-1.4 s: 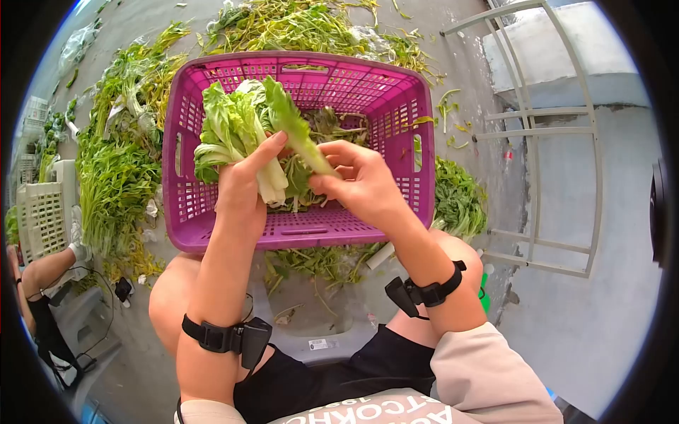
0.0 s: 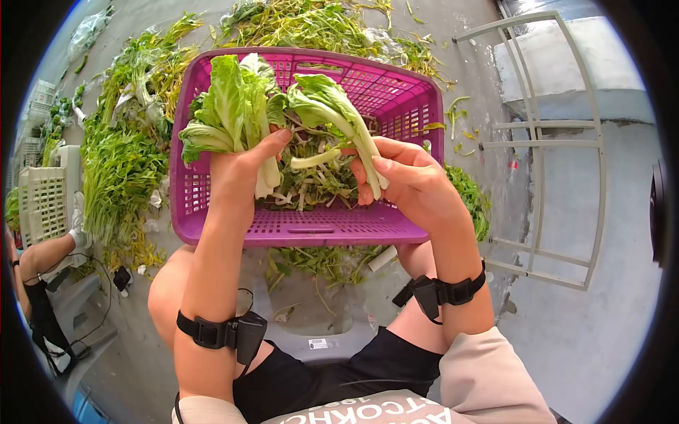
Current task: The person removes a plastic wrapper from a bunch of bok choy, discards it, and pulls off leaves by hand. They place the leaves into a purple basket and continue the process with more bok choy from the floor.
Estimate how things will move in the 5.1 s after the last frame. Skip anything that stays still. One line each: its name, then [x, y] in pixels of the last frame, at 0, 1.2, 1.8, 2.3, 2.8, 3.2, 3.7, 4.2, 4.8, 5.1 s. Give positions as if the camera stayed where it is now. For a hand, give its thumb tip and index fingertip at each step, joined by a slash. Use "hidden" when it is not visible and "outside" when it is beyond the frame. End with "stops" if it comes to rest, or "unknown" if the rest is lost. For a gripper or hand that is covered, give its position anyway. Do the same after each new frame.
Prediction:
bunch of bok choy: [236, 119] [269, 133] [279, 135] [280, 133] [272, 134] [264, 128] [264, 139] [266, 138] [264, 146] [259, 151]
small bok choy stalk: [339, 122] [364, 113] [323, 131] [331, 132] [335, 128] [324, 127] [346, 117] [320, 114] hidden hidden
left hand: [287, 134]/[275, 124] [293, 141]/[301, 135] [320, 150]/[315, 135] [325, 156]/[316, 135] [325, 159]/[312, 140] [312, 151]/[302, 131] [311, 143]/[305, 137] [320, 150]/[314, 132] [297, 141]/[301, 130] [274, 140]/[283, 126]
right hand: [378, 156]/[348, 147] [374, 139]/[355, 126] [338, 160]/[329, 145] [335, 167]/[329, 149] [343, 165]/[340, 148] [333, 167]/[330, 151] [341, 155]/[343, 141] [334, 160]/[334, 145] [345, 185]/[338, 169] [350, 295]/[352, 295]

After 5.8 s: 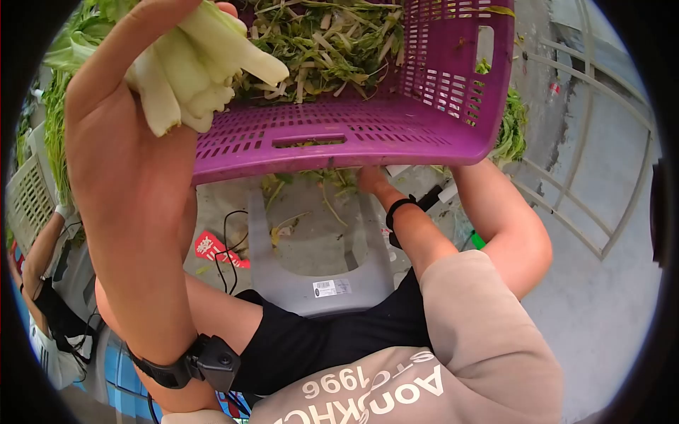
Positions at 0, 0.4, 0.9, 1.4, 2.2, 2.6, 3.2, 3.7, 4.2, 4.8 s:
bunch of bok choy: [178, 53] [178, 62] [116, 86] [61, 150] outside outside [302, 347] [305, 254] [258, 289] [203, 330]
clear plastic wrapper: hidden hidden [352, 189] [350, 193] [434, 382] [422, 351] [377, 274] [361, 267] [378, 282] [403, 310]
left hand: [151, 10]/outside [174, 17]/outside [131, 36]/outside unknown
right hand: [362, 181]/[358, 173] [354, 185]/[355, 180] [369, 173]/[367, 164] [386, 207]/[386, 194] [515, 354]/[519, 348] [488, 328]/[496, 318] [423, 258]/[422, 227] [394, 247]/[386, 232] [407, 281]/[418, 252] [485, 277]/[490, 281]

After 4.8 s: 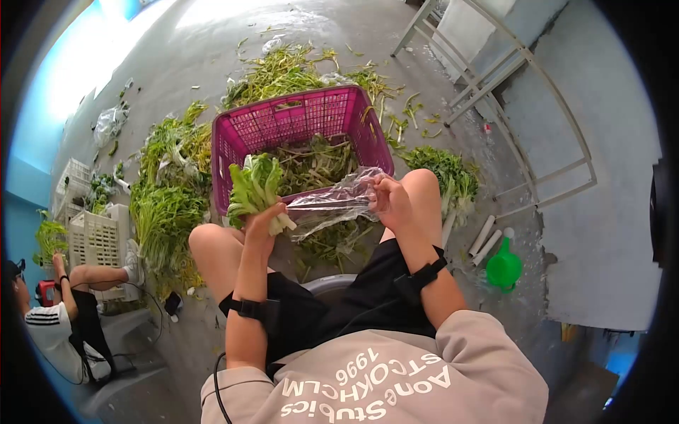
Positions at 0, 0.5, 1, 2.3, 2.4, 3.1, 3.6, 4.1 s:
bunch of bok choy: [258, 191] [262, 192] [289, 199] [302, 198] [303, 199] [319, 202] [340, 183] [354, 181]
clear plastic wrapper: [334, 201] [348, 193] [330, 210] [325, 213] [325, 214] [330, 225] [323, 221] [322, 211]
left hand: [281, 205]/[278, 197] [286, 203]/[285, 195] [313, 207]/[312, 199] [317, 205]/[318, 199] [313, 202]/[318, 199] [314, 208]/[323, 210] [314, 205]/[329, 214] [302, 196]/[306, 202]
right hand: [378, 186]/[378, 183] [375, 182]/[371, 176] [338, 211]/[324, 205] [318, 216]/[314, 210] [317, 215]/[314, 206] [317, 235]/[315, 223] [337, 211]/[332, 206] [344, 196]/[338, 194]

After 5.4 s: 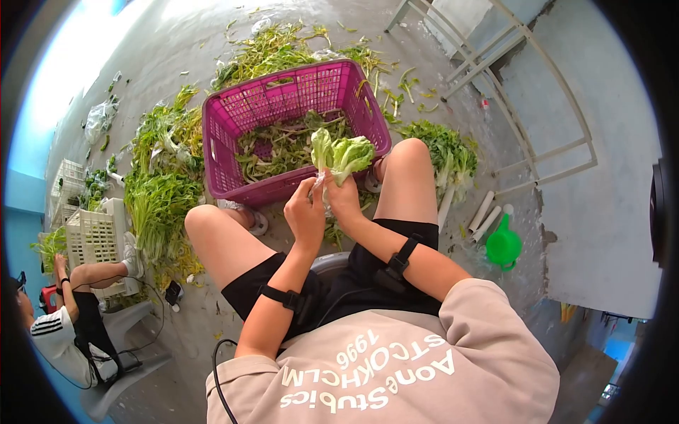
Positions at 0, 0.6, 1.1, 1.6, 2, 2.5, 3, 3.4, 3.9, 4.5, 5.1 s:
bunch of bok choy: [339, 161] [336, 165] [339, 168] [343, 169] [339, 171] [354, 169] [358, 154] [356, 156] [349, 158] [356, 161] [337, 162]
clear plastic wrapper: [320, 193] [309, 190] [309, 191] [315, 194] [314, 195] [325, 182] [328, 181] [326, 187] [322, 188] [329, 175] [312, 183]
left hand: [318, 183]/[315, 180] [306, 183]/[305, 180] [298, 181]/[297, 182] [311, 184]/[309, 184] [306, 183]/[303, 188] [324, 194]/[323, 178] [333, 200]/[330, 181] outside [330, 200]/[298, 174] [338, 204]/[338, 185] [313, 188]/[307, 178]
right hand: [322, 172]/[324, 166] [319, 186]/[316, 171] [313, 190]/[314, 182] [314, 188]/[315, 185] [317, 182]/[312, 182] [333, 169]/[325, 169] [342, 154]/[333, 154] [340, 157]/[333, 156] [338, 158]/[328, 156] [338, 156]/[326, 158] [313, 182]/[313, 178]

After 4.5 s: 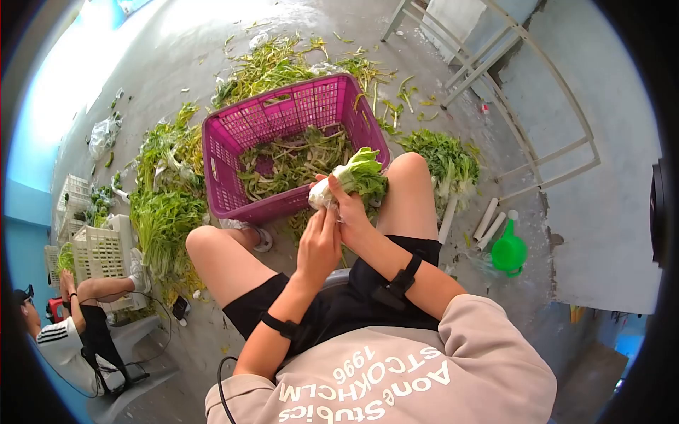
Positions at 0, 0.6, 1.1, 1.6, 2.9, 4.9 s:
bunch of bok choy: [350, 180] [332, 182] [301, 178] [386, 142] hidden hidden
clear plastic wrapper: [324, 196] [308, 204] [298, 210] hidden hidden hidden
left hand: [334, 225]/[333, 206] [309, 209]/[302, 200] [309, 209]/[290, 191] [354, 230]/[337, 187] [122, 312]/[152, 257] [72, 314]/[104, 348]
right hand: [332, 177]/[321, 179] [309, 203]/[310, 198] [299, 222]/[301, 202] [377, 172]/[376, 167] [604, 277]/[600, 200] [461, 303]/[378, 166]

